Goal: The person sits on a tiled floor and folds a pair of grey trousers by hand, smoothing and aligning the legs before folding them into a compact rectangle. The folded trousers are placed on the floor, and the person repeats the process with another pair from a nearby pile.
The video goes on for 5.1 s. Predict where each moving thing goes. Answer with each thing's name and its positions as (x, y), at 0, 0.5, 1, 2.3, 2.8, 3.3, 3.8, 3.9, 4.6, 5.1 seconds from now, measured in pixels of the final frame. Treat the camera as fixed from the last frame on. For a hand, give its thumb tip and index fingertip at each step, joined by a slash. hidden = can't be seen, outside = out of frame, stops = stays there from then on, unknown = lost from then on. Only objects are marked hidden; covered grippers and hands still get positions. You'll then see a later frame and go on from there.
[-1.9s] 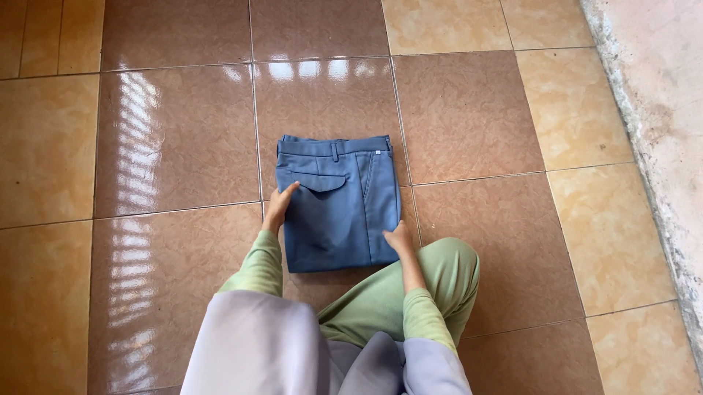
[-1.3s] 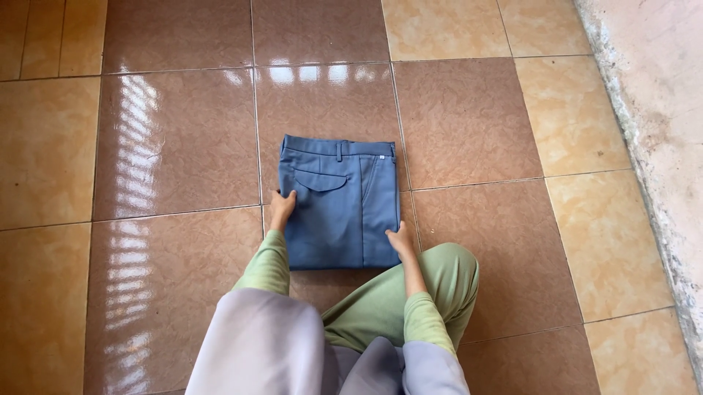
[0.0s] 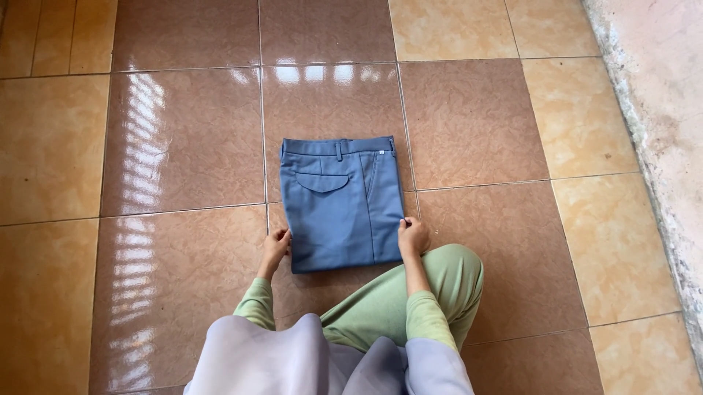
left hand: (293, 229)/(293, 231) (297, 245)/(294, 242) (298, 256)/(292, 244) (358, 218)/(342, 195) (469, 232)/(462, 192) (563, 325)/(573, 277) outside outside outside outside
right hand: (403, 221)/(405, 220) (403, 231)/(407, 227) (407, 233)/(409, 228) (363, 231)/(372, 207) (483, 239)/(506, 226) (581, 348)/(616, 350) outside outside outside outside

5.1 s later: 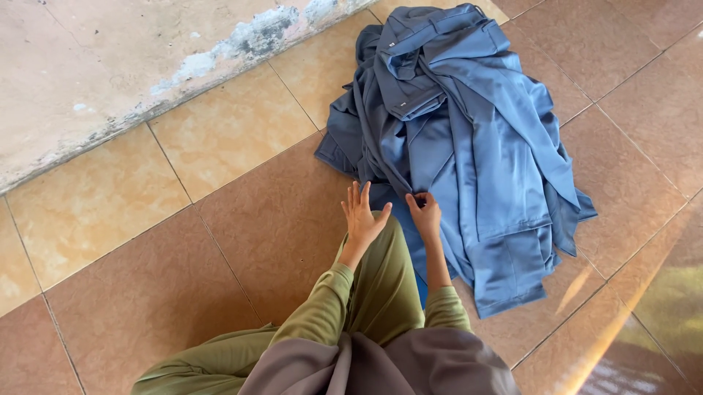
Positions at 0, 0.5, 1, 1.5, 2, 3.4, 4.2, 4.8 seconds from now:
loose blue-grey trousers: (445, 110) (440, 120) (443, 130) (440, 133) (436, 153) (408, 168) (380, 185) (265, 189)
left hand: (391, 206)/(368, 182) (391, 179)/(375, 172) (385, 198)/(375, 185) (416, 237)/(405, 228) (389, 188)/(366, 160) (366, 192)/(355, 168) (355, 185)/(345, 172) (233, 207)/(237, 204)
right hand: (408, 195)/(415, 198) (399, 233)/(410, 242) (430, 222)/(439, 222) (413, 174)/(445, 154) (415, 234)/(423, 216) (405, 220)/(455, 171) (414, 194)/(422, 172) (312, 196)/(317, 171)

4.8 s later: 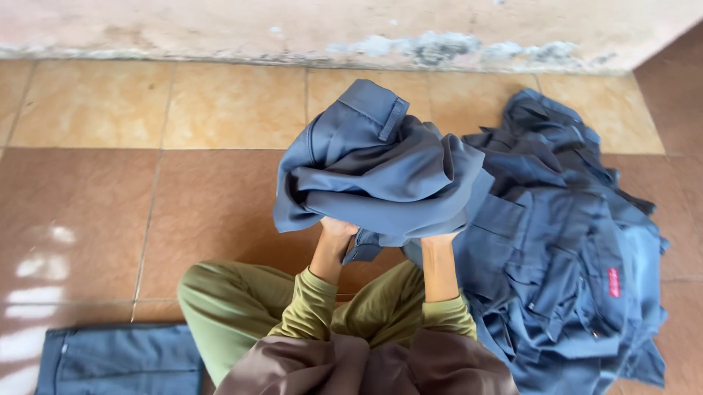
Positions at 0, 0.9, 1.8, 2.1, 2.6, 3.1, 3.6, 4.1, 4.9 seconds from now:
loose blue-grey trousers: (382, 173) (313, 188) (310, 194) (311, 196) (324, 197) (324, 198) (325, 197) (333, 195) (317, 196)
left hand: (372, 172)/(365, 171) (334, 236)/(313, 224) (285, 248)/(263, 233) (275, 247)/(250, 226) (279, 242)/(276, 233) (288, 246)/(257, 231) (289, 240)/(254, 226) (299, 237)/(279, 231) (260, 243)/(260, 223)
right hand: (433, 202)/(448, 184) (358, 236)/(371, 206) (267, 232)/(252, 206) (314, 204)/(311, 195) (349, 218)/(355, 207) (339, 232)/(347, 217) (338, 213)/(348, 205) (355, 227)/(357, 222) (355, 158)/(376, 167)

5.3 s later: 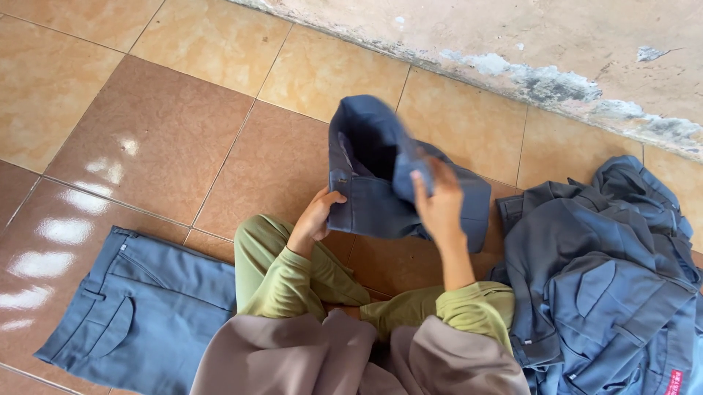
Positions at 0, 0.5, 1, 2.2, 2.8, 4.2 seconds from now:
left hand: (346, 199)/(348, 183) (354, 192)/(353, 192) (351, 183)/(352, 177) (326, 173)/(321, 173) (316, 166)/(307, 176) (361, 176)/(359, 174)
right hand: (415, 172)/(421, 161) (365, 223)/(356, 201) (415, 218)/(412, 221) (442, 218)/(451, 213) (514, 211)/(517, 208) (447, 226)/(450, 227)

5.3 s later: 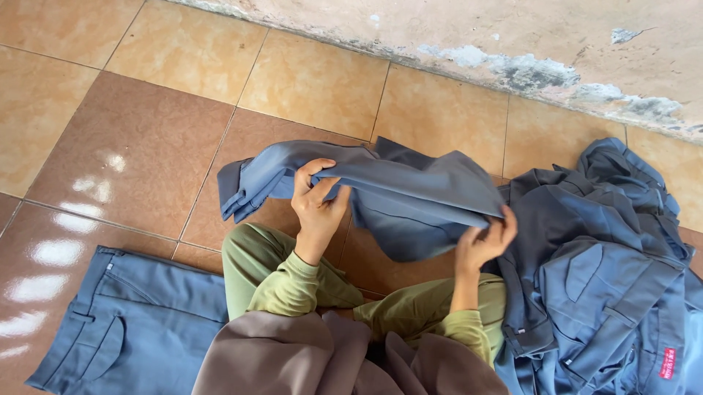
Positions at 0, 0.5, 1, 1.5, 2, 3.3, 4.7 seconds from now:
loose blue-grey trousers: (379, 192) (354, 195) (346, 193) (341, 188) (328, 187) (335, 131) (319, 166)
left hand: (344, 173)/(345, 177) (329, 169)/(328, 170) (312, 163)/(311, 165) (282, 156)/(281, 162) (260, 151)/(252, 159) (253, 164)/(240, 162) (281, 187)/(271, 178)
right hand: (483, 224)/(484, 217) (450, 231)/(446, 238) (427, 248)/(432, 241) (510, 214)/(513, 210) (461, 226)/(471, 213) (483, 216)/(484, 203) (426, 242)/(444, 222)

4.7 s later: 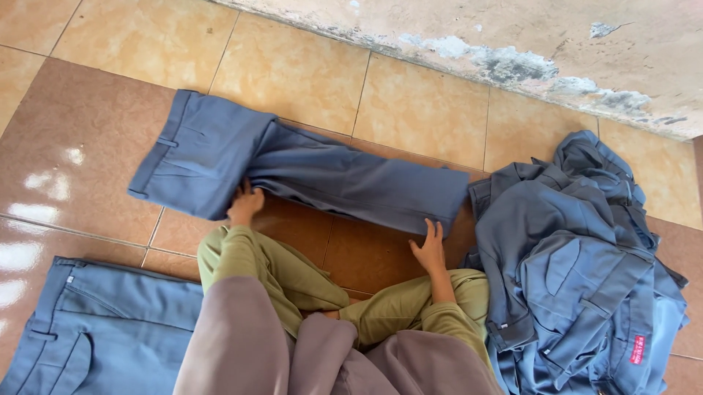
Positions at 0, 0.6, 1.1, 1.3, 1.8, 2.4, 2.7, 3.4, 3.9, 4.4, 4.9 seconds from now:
loose blue-grey trousers: (297, 165) (284, 170) (283, 171) (278, 170) stops
left hand: (256, 187)/(245, 178) (309, 213)/(301, 183) (304, 211)/(295, 186) (292, 206)/(273, 184) (294, 215)/(274, 183) (297, 221)/(284, 186) (301, 220)/(287, 188) (299, 214)/(288, 190) (300, 225)/(288, 189) (297, 223)/(289, 191) (304, 226)/(290, 191)
right hand: (409, 242)/(427, 221) (433, 228)/(436, 231) (414, 203)/(418, 202) (383, 194)/(388, 191) (362, 214)/(376, 199) (379, 228)/(389, 211) (370, 245)/(389, 224) (393, 221)/(399, 216) (409, 252)/(420, 254) (383, 243)/(409, 225) (400, 227)/(424, 215)

